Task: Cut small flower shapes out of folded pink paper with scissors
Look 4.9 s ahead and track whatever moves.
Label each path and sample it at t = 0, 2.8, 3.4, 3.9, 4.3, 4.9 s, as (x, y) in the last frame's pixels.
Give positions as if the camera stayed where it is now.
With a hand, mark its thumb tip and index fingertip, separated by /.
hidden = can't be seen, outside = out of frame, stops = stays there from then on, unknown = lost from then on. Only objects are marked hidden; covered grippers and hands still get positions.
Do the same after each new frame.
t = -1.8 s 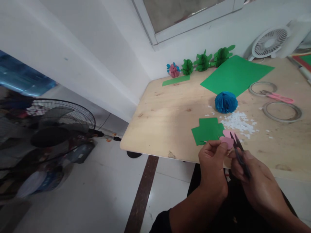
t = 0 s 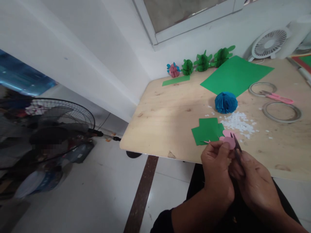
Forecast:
blue-handled thread snips: (238, 151) (238, 153) (237, 153) (239, 147) (241, 142) (241, 147)
small pink paper petal: (229, 142) (226, 146) (227, 147) (226, 147) (228, 153) (229, 152)
left hand: (233, 141)/(225, 147) (232, 146)/(223, 148) (235, 147)/(222, 149) (235, 148)/(223, 150) (239, 152)/(225, 153) (235, 149)/(228, 151)
right hand: (240, 150)/(240, 172) (240, 152)/(246, 175) (240, 151)/(251, 176) unknown

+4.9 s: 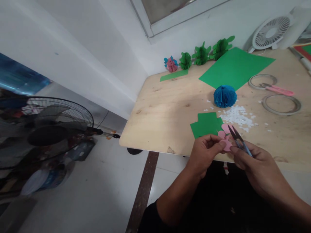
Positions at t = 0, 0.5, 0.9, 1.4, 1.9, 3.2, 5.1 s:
blue-handled thread snips: (240, 140) (241, 141) (242, 141) (242, 139) (242, 139) (233, 143) hidden
small pink paper petal: (227, 146) (227, 145) (227, 144) (226, 144) (227, 143) (189, 128) (187, 126)
left hand: (233, 143)/(227, 145) (232, 145)/(230, 150) (234, 144)/(226, 151) (231, 144)/(228, 151) (234, 146)/(226, 153) (186, 126)/(186, 129) (219, 137)/(218, 136)
right hand: (229, 146)/(227, 147) (229, 147)/(232, 153) (229, 147)/(237, 157) (228, 147)/(235, 152) (228, 145)/(239, 155) (228, 148)/(223, 153) unknown

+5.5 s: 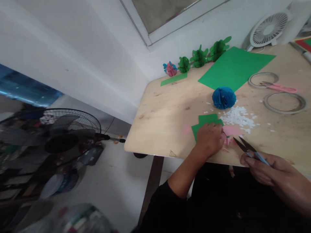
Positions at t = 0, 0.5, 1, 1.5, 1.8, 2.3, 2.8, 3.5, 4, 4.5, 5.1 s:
blue-handled thread snips: hidden hidden hidden (249, 140) (244, 149) (244, 149) (244, 149) (248, 146) (255, 136) (252, 141) (249, 147)
small pink paper petal: (225, 138) (222, 139) (230, 143) (226, 140) (228, 139) (229, 139) (229, 139) (231, 138) (237, 139) (240, 142) (239, 138)
left hand: (223, 136)/(222, 135) (222, 137)/(220, 140) (232, 141)/(220, 144) (233, 140)/(228, 143) (234, 138)/(230, 141) (236, 138)/(231, 143) (238, 138)/(231, 143) (237, 137)/(232, 141) (244, 142)/(237, 145) (246, 140)/(239, 143) (243, 134)/(237, 139)

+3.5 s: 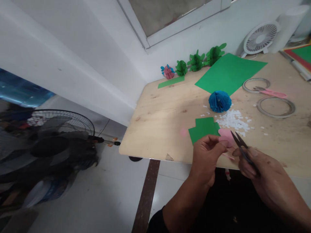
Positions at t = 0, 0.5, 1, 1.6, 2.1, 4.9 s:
blue-handled thread snips: (243, 150) (250, 140) (247, 144) (244, 150) (244, 149) hidden
small pink paper petal: (227, 142) (232, 143) (235, 146) (235, 142) (235, 142) (219, 144)
left hand: (232, 141)/(228, 144) (239, 145)/(232, 148) (241, 144)/(235, 146) (238, 138)/(233, 142) (237, 138)/(233, 142) (222, 148)/(222, 143)
right hand: (245, 146)/(248, 168) (236, 146)/(236, 149) unknown

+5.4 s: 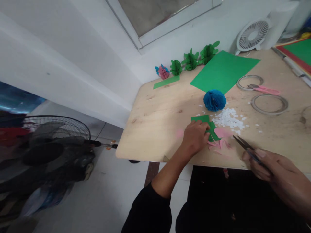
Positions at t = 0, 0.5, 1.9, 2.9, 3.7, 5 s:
blue-handled thread snips: (249, 150) (252, 149) (256, 149) (258, 138) (255, 142) (252, 143)
folded pink paper piece: (223, 132) (223, 132) (228, 134) (237, 141) (237, 146) (235, 145)
left hand: (208, 134)/(210, 134) (215, 131)/(219, 131) (221, 130)/(224, 131) (242, 143)/(229, 140) (228, 144)/(236, 140) (230, 142)/(234, 139)
right hand: (251, 148)/(265, 173) (257, 148)/(269, 177) (261, 149)/(269, 174) (245, 145)/(242, 141) (241, 147)/(240, 150) (239, 147)/(239, 148)

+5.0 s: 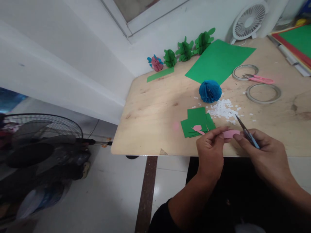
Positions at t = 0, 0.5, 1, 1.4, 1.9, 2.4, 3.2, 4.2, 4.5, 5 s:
blue-handled thread snips: (247, 132) (245, 132) (247, 131) (249, 130) (250, 130) (249, 131) (243, 130) (231, 138) (244, 133) (249, 122)
folded pink paper piece: (231, 134) (230, 134) (230, 135) (231, 135) (232, 135) (231, 136) (225, 135) (223, 126) (222, 125) (230, 132)
left hand: (226, 132)/(229, 128) (230, 133)/(229, 128) (227, 133)/(227, 128) (229, 136)/(227, 129) (228, 134)/(230, 132) (228, 135)/(231, 132) (228, 132)/(224, 136) (224, 124)/(222, 129) (220, 126)/(219, 130) (224, 133)/(227, 135)
right hand: (234, 136)/(234, 137) (232, 135)/(232, 138) (234, 136)/(234, 139) (235, 135)/(237, 139) (234, 136)/(238, 140) (233, 135)/(236, 141) (229, 133)/(233, 140) (227, 134)/(223, 149) (240, 132)/(230, 139) (234, 124)/(245, 141)

